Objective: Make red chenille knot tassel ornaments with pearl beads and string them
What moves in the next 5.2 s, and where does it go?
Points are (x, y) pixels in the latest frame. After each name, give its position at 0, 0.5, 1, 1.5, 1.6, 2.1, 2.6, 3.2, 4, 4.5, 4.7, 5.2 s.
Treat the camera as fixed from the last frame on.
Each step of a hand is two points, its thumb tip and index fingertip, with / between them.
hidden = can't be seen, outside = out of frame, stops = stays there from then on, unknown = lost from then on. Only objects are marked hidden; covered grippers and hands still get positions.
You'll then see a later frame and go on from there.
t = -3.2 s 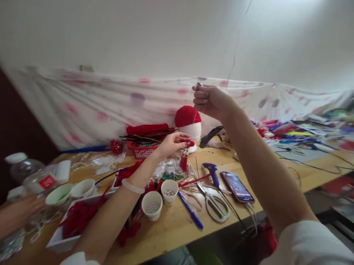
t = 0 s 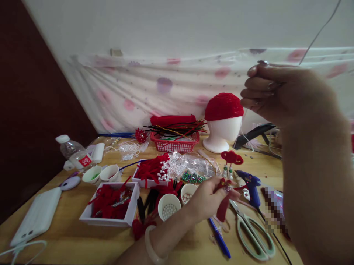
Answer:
red chenille knot tassel ornament on a string: (228, 177) (226, 181) (225, 179) (212, 161) (211, 161) (226, 153) (236, 155) (228, 152) (235, 167) (213, 178) (217, 182) (215, 181)
left hand: (237, 187)/(235, 188) (230, 198)/(229, 196) (232, 207)/(226, 195) (229, 139)/(230, 138) (231, 138)/(232, 142) (243, 125)/(245, 136) (247, 135)/(249, 135) (227, 135)/(226, 132) (244, 149)/(241, 147) (225, 157)/(223, 157) (224, 164)/(225, 165) (225, 175)/(221, 170)
right hand: (249, 74)/(258, 75) (248, 66)/(258, 67) (250, 54)/(259, 58) (252, 34)/(253, 48) (258, 29)/(261, 39) (279, 0)/(273, 23) (284, 10)/outside (296, 25)/outside (244, 131)/(263, 159) (241, 173)/(247, 181) (236, 153)/(254, 165) (228, 156)/(249, 183)

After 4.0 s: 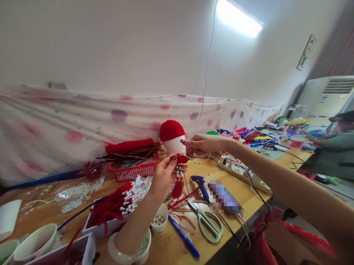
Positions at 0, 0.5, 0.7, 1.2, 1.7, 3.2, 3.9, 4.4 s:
red chenille knot tassel ornament on a string: (180, 170) (168, 184) (170, 185) (168, 184) (168, 186) (185, 194) (176, 194) (169, 192)
left hand: (181, 156)/(181, 156) (172, 165)/(173, 166) (171, 169)/(174, 171) (171, 176)/(170, 174) (168, 172)/(163, 170) (187, 183)/(183, 180) (176, 185)/(174, 182) (168, 192)/(169, 187)
right hand: (178, 146)/(192, 160) (182, 172)/(187, 177) (176, 160)/(188, 165) (172, 163)/(187, 177) (170, 162)/(187, 177) (189, 187)/(193, 178) (182, 188)/(182, 189) (173, 187)/(173, 183)

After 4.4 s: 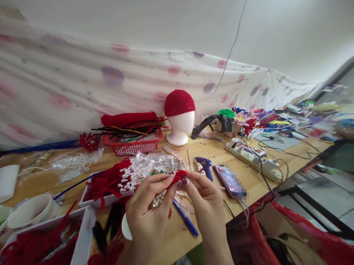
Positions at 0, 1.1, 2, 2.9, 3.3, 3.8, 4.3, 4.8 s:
red chenille knot tassel ornament on a string: (175, 184) (173, 205) (172, 199) (171, 202) (170, 191) (172, 193) (171, 194) (165, 195)
left hand: (174, 183)/(177, 180) (179, 187)/(173, 180) (179, 186)/(175, 180) (177, 188)/(171, 183) (175, 192)/(180, 179) (169, 190)/(179, 179) stops
right hand: (181, 178)/(181, 171) (190, 187)/(187, 184) (187, 188)/(186, 185) (182, 189)/(181, 180) (180, 188)/(181, 184) (181, 189)/(181, 186) (182, 189)/(182, 188) (181, 185)/(174, 184)

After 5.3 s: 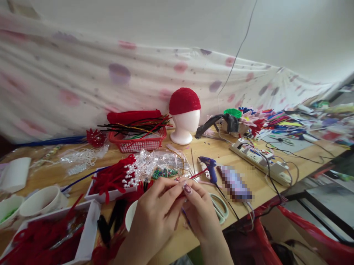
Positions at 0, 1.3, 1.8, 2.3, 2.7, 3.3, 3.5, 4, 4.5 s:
red chenille knot tassel ornament on a string: (180, 196) (183, 195) (184, 196) (181, 186) (185, 189) (176, 189) (177, 186) (180, 185) (176, 179)
left hand: (180, 192)/(188, 182) (174, 177)/(181, 189) (182, 183)/(184, 187) (178, 173)/(181, 173) (188, 183)/(178, 191) (181, 185)/(169, 192) (182, 183)/(171, 185) (185, 178)/(183, 175) (179, 165)/(177, 167)
right hand: (185, 186)/(182, 189) (200, 191)/(195, 192) (198, 195)/(194, 192) (193, 185)/(190, 184) (195, 187)/(194, 188) (188, 191)/(187, 189) (190, 183)/(189, 182) (191, 179)/(192, 179) (194, 169)/(178, 178)

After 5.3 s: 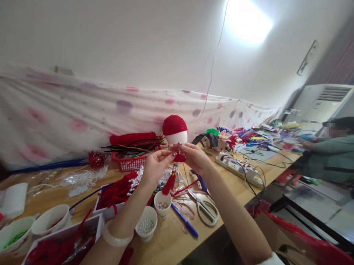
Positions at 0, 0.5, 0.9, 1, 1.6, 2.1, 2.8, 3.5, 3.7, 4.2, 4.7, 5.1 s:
red chenille knot tassel ornament on a string: (175, 168) (177, 171) (199, 166) (202, 164) (198, 158) (190, 160) (184, 148) (183, 147) (184, 146) (179, 146) (179, 166) (176, 170)
left hand: (179, 154)/(172, 154) (179, 157)/(176, 156) (192, 146)/(199, 154) (190, 145)/(197, 152) (187, 140)/(195, 145) (184, 140)/(199, 148) (190, 152)/(188, 144) (183, 147)/(183, 145) (174, 142)/(174, 141) (174, 142)/(174, 140) (172, 117)/(175, 117) (186, 105)/(186, 111)
right hand: (178, 144)/(174, 146) (182, 102)/(182, 107) (204, 62)/(211, 86) (212, 56)/(223, 82) (196, 73)/(208, 73) (193, 76)/(194, 84) (196, 69)/(196, 66) (196, 63)/(195, 61) (197, 62)/(192, 63) (193, 67)/(188, 67) (183, 94)/(184, 94) (183, 99)/(186, 100)

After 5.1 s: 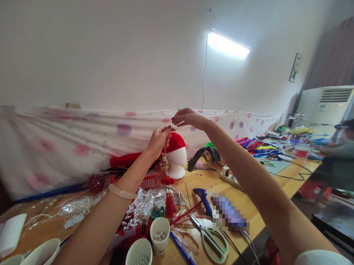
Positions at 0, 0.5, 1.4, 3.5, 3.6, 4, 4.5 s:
red chenille knot tassel ornament on a string: (168, 191) (152, 189) hidden hidden (159, 185) (154, 236) outside
left hand: (174, 126)/(174, 131) (165, 129)/(165, 132) (131, 152)/(132, 148) outside outside outside outside/(147, 249)
right hand: (171, 120)/(174, 120) (163, 122)/(166, 124) (130, 141)/(139, 150) unknown

